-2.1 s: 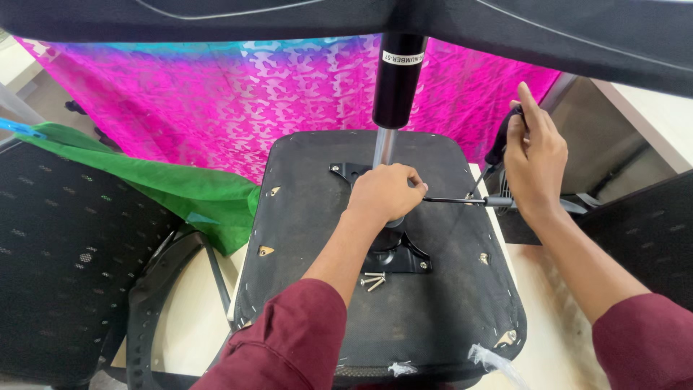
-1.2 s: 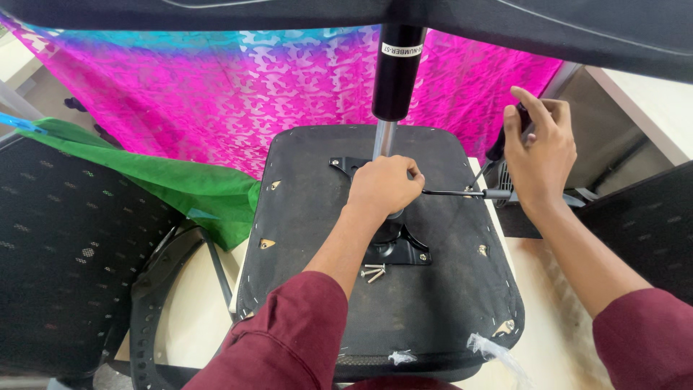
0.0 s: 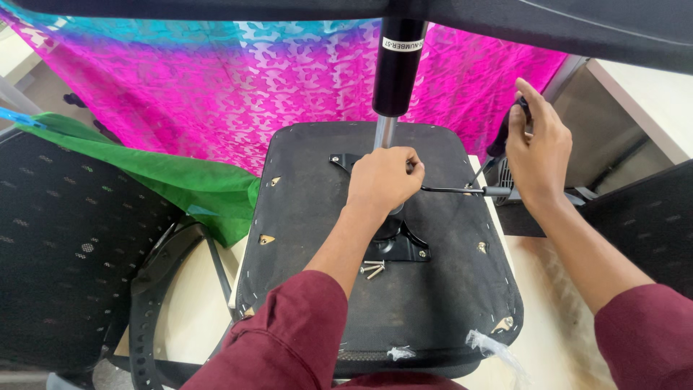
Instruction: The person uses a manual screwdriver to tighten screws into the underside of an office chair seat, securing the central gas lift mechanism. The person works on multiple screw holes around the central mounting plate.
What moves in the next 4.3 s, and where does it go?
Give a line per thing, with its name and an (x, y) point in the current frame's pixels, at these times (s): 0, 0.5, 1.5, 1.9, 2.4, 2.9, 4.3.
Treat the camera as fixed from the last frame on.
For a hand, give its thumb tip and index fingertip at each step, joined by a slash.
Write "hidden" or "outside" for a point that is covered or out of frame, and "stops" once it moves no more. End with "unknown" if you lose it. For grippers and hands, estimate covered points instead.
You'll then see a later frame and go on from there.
left hand: (420, 164)/(416, 167) (411, 214)/(377, 180) (408, 224)/(382, 191) stops
right hand: (515, 105)/(519, 78) (508, 110)/(514, 94) (518, 111)/(521, 88) (515, 107)/(517, 87) (514, 108)/(521, 98) (518, 116)/(526, 87) (513, 116)/(519, 91)

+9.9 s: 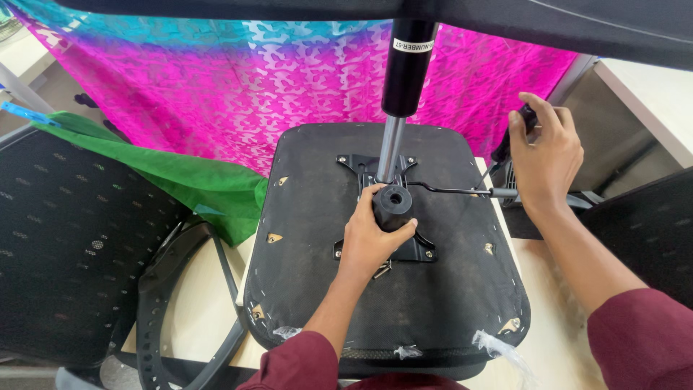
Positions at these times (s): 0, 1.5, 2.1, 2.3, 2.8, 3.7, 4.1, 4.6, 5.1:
right hand: (513, 117)/(524, 98) (510, 116)/(521, 106) (530, 115)/(536, 88) (520, 116)/(530, 103) (531, 115)/(535, 89) (518, 120)/(528, 104) (513, 118)/(527, 109) (524, 104)/(529, 82) (519, 114)/(526, 89)

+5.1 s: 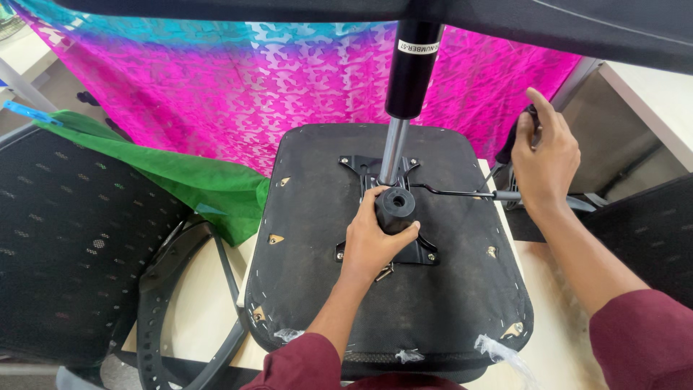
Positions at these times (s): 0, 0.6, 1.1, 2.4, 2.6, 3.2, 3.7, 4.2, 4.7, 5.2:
black-handled screwdriver: (509, 148) (508, 149) (509, 144) (509, 147) (510, 146) (508, 145) (513, 144) (513, 143) (472, 186) (378, 218)
left hand: (417, 224)/(391, 192) (416, 225)/(390, 193) (416, 225)/(391, 193) (416, 225)/(389, 192) (416, 225)/(390, 192) (416, 226)/(390, 193) (415, 226)/(388, 192) (405, 244)/(373, 220) (386, 272)/(381, 267) (392, 282)/(385, 278)
right hand: (523, 115)/(530, 90) (511, 117)/(523, 102) (526, 109)/(531, 84) (514, 118)/(525, 98) (530, 115)/(532, 90) (516, 114)/(523, 95) (509, 119)/(538, 113) (509, 127)/(541, 112) (479, 196)/(525, 154) (373, 225)/(393, 184)

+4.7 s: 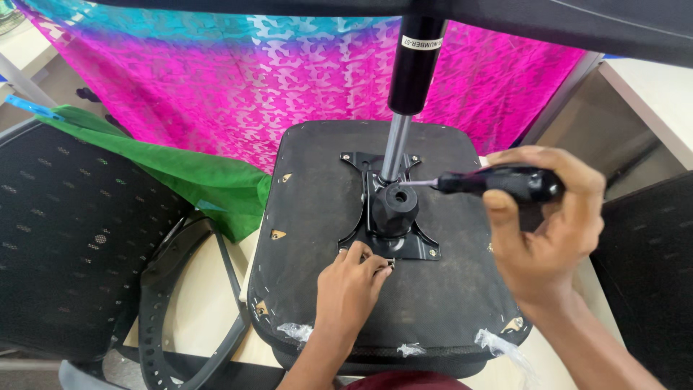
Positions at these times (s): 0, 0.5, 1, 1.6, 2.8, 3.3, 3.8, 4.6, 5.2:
black-handled screwdriver: (482, 183) (386, 213) (356, 205) (276, 242) (244, 250) (225, 252) (222, 263) (227, 256) (230, 255)
left hand: (389, 269)/(384, 263) (395, 278)/(388, 274) (305, 279)/(306, 257) (257, 312)/(247, 303) (262, 311)/(254, 297) (263, 311)/(258, 297) (263, 312)/(258, 293) (260, 288)/(209, 272) (246, 271)/(221, 256)
right hand: (489, 193)/(537, 152) (380, 220)/(401, 179) (358, 204)/(374, 167) (268, 238)/(273, 198) (228, 261)/(220, 208) (219, 263)/(196, 209) (211, 266)/(190, 244) (210, 267)/(188, 237) (207, 245)/(181, 224)

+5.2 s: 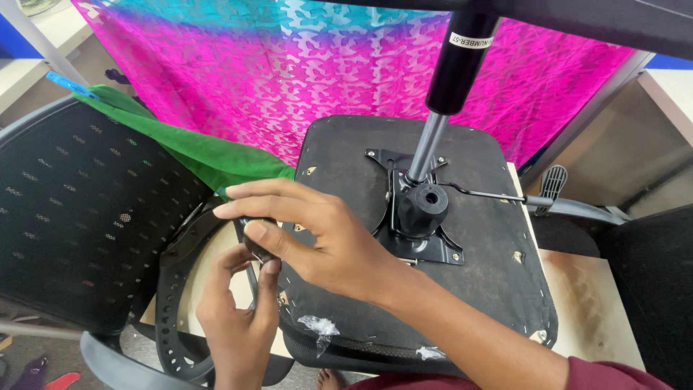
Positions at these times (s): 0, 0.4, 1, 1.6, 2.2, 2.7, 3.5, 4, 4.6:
black-handled screwdriver: (263, 245) (254, 248) (262, 251) (251, 254) (248, 255) (246, 257) (249, 256) (239, 264) (258, 270)
left hand: (274, 262)/(250, 245) (270, 267)/(256, 251) (274, 276)/(245, 257) (258, 283)/(248, 255) (267, 268)/(248, 249) (270, 283)/(244, 260) (263, 284)/(243, 263) (269, 280)/(243, 252) (276, 280)/(232, 262)
right hand: (248, 233)/(224, 211) (245, 237)/(217, 207) (244, 265)/(232, 237) (242, 249)/(216, 222) (246, 248)/(215, 225) (243, 266)/(215, 237) (242, 265)/(222, 234) (239, 265)/(208, 238) (233, 285)/(218, 259)

